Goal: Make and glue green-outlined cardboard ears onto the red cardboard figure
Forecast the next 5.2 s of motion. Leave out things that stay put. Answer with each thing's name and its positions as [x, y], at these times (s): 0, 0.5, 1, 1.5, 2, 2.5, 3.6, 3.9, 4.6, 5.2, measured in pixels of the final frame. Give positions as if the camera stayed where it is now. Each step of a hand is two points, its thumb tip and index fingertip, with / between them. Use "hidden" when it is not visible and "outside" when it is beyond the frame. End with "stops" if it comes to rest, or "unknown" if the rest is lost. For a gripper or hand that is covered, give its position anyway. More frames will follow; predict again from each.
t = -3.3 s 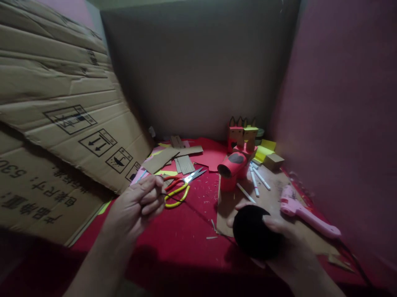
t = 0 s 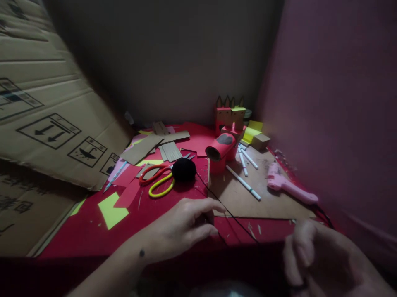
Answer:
black yarn strand: [239, 223] [219, 211] [219, 245] [205, 214] [203, 214] [226, 227] [243, 232] [242, 226] [217, 202] [189, 201]
left hand: [218, 231]/[227, 217] [233, 247]/[238, 251] [161, 252]/[176, 231] [151, 213]/[159, 208] [153, 203]/[160, 204] [165, 207]/[172, 204] [192, 222]/[193, 230] [185, 222]/[187, 230] [164, 204]/[166, 204] [137, 198]/[127, 198]

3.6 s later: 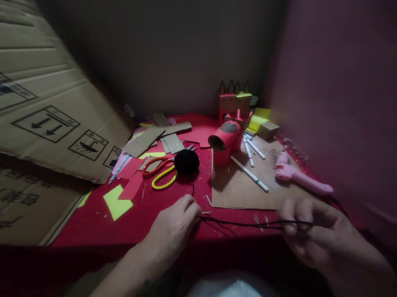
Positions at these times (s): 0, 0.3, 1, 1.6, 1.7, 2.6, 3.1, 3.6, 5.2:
black yarn strand: [249, 224] [249, 218] [222, 193] [191, 193] [187, 193] [121, 174] [103, 144] [76, 151] [125, 163]
left hand: [195, 214]/[197, 221] [189, 213]/[191, 221] [166, 196]/[168, 196] [135, 190]/[124, 191] [130, 191]/[117, 191] [61, 156]/[33, 145] [14, 117]/outside outside [48, 155]/[49, 151]
right hand: [305, 229]/[306, 229] [305, 223]/[313, 223] [273, 193]/[278, 197] [239, 192]/[245, 196] [235, 193]/[242, 196] [173, 161]/[173, 163] [160, 155]/[163, 153] unknown

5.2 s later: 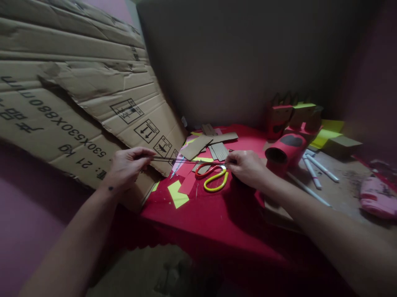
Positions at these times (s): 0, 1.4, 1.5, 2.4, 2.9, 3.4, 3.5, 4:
black yarn strand: [189, 162] [198, 173] [198, 173] [199, 171] [199, 170] [199, 169] [200, 168] [198, 174]
left hand: [150, 150]/[149, 147] [168, 171]/[167, 170] [169, 171]/[168, 170] [170, 174]/[169, 171] [172, 174]/[170, 172] [170, 175]/[169, 172] [170, 175]/[169, 172] [172, 172]/[171, 169]
right hand: [225, 166]/[225, 162] [227, 166]/[228, 163] [227, 166]/[228, 163] [228, 164]/[229, 162] [228, 164]/[229, 161] [226, 160]/[227, 162] stops

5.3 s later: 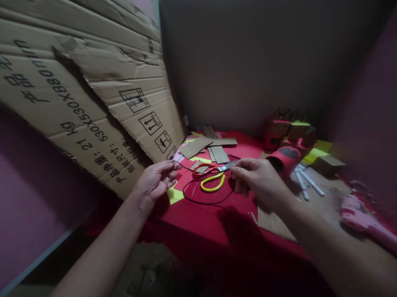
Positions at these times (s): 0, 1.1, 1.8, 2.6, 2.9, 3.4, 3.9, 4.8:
black yarn strand: [203, 177] [237, 172] [233, 184] [217, 177] [201, 173] [179, 167] [175, 163] [187, 174]
left hand: [174, 160]/[179, 160] [211, 191]/[207, 190] [206, 196]/[203, 198] [186, 178]/[184, 182] [170, 171]/[172, 171] [149, 157]/[153, 154] [142, 155]/[143, 153] [153, 170]/[152, 172]
right hand: [229, 168]/[233, 175] [279, 156]/[285, 152] [276, 163]/[284, 156] [257, 175]/[254, 173] [237, 177]/[231, 176] [205, 168]/[204, 165] [206, 170]/[205, 171] [228, 176]/[228, 185]

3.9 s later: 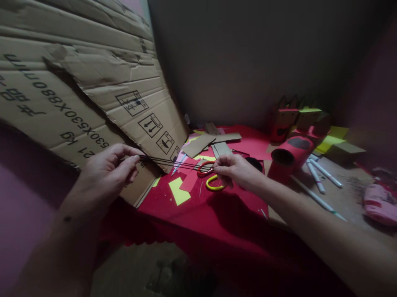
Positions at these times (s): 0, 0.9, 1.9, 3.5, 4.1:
black yarn strand: [177, 163] [191, 174] [241, 161] [370, 233] [379, 239]
left hand: [142, 159]/[143, 156] [155, 173]/[155, 175] [226, 161]/[224, 161] [288, 180]/[284, 175] [295, 193]/[290, 189]
right hand: [210, 168]/[209, 170] [233, 173]/[234, 182] [269, 156]/[268, 163] unknown

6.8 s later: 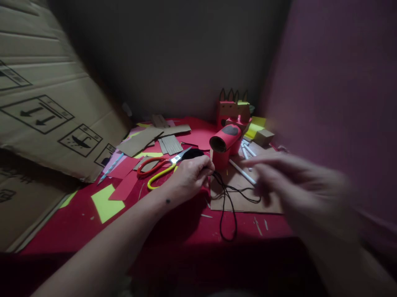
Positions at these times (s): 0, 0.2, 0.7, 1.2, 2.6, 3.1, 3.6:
black yarn strand: [228, 202] [229, 213] [227, 211] [225, 197] [258, 223] [264, 224] [275, 223]
red and yellow handled scissors: [161, 168] [161, 168] [161, 168] [161, 168] [169, 165] [154, 176] [202, 252]
left hand: [210, 171]/[213, 176] [211, 171]/[215, 176] [210, 169]/[215, 171] [197, 157]/[199, 156] [167, 168]/[165, 161] [157, 179]/[162, 177] [180, 265]/[193, 249]
right hand: [246, 170]/[237, 161] [215, 174]/[207, 174] [213, 173]/[216, 180] [218, 165]/[222, 169] [273, 203]/[285, 219] [283, 203]/[296, 218] [295, 203]/[317, 225]

